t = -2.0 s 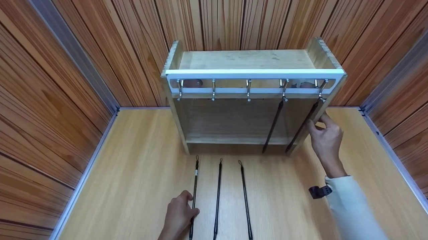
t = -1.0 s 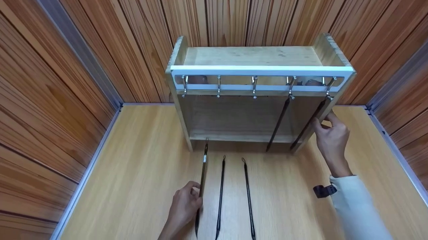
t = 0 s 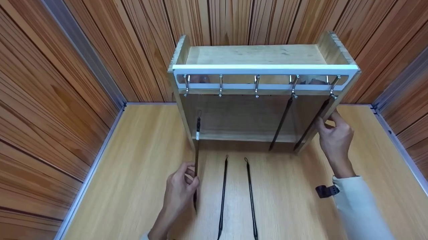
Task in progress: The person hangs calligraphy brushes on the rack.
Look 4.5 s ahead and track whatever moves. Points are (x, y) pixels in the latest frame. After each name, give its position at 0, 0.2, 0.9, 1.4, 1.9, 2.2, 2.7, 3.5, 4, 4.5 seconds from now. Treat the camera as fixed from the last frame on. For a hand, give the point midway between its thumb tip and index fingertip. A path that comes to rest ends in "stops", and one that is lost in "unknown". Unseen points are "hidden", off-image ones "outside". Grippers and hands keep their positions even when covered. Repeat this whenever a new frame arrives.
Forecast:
brown calligraphy brush with white label: (197, 163) (193, 159) (189, 151) (189, 149) (189, 148) (190, 144) (191, 139) (192, 133) (195, 125) (193, 125)
left hand: (200, 172) (197, 168) (193, 162) (192, 160) (192, 158) (194, 156) (195, 152) (198, 147) stops

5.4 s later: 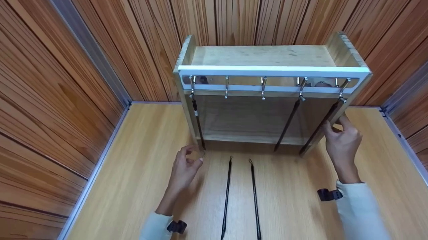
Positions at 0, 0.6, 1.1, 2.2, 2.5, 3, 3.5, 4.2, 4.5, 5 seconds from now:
left hand: (202, 153) (188, 161) (179, 172) (186, 184) (189, 185) (197, 188) (200, 190) (210, 194) (213, 195) (223, 200)

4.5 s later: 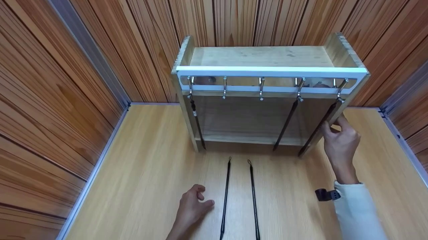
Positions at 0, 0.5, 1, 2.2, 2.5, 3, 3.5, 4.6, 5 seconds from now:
black calligraphy brush: (225, 200) (225, 200) (225, 200) (224, 198) (222, 194) (221, 184) (221, 174) (220, 152) (221, 147)
left hand: (212, 196) (222, 201) (228, 202) (226, 203) (225, 197) (224, 189) (223, 181) (222, 163) (223, 158)

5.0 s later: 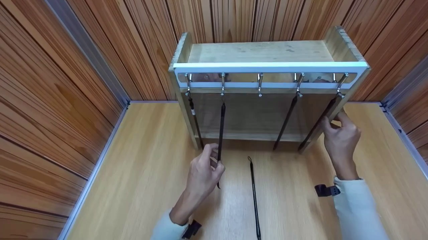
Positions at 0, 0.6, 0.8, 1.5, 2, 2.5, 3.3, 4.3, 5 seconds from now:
black calligraphy brush: (220, 145) (219, 141) (219, 141) (221, 135) (220, 130) (224, 122) stops
left hand: (222, 155) (222, 152) (222, 151) (224, 148) (223, 142) (225, 135) (226, 134) (214, 154) (216, 183)

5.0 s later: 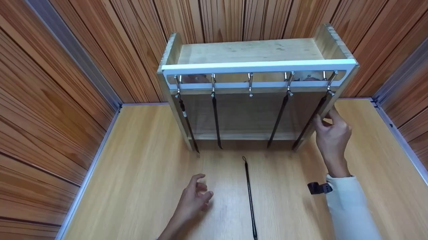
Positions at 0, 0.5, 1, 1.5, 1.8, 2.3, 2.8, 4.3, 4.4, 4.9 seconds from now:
left hand: (211, 184) (216, 190) (222, 194) (230, 196) (233, 195) (241, 199) (247, 198) (250, 202) stops

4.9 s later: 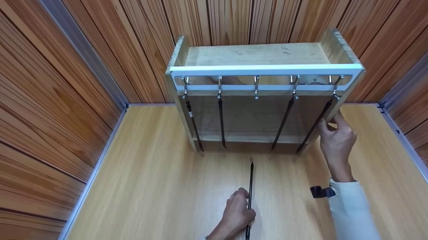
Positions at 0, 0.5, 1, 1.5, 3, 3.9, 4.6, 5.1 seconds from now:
long black calligraphy brush: (249, 203) (250, 198) (249, 187) (250, 179) (248, 145) (248, 142) (248, 138) (252, 129)
left hand: (252, 206) (253, 196) (251, 189) (252, 181) (251, 153) (250, 150) (250, 146) (254, 142)

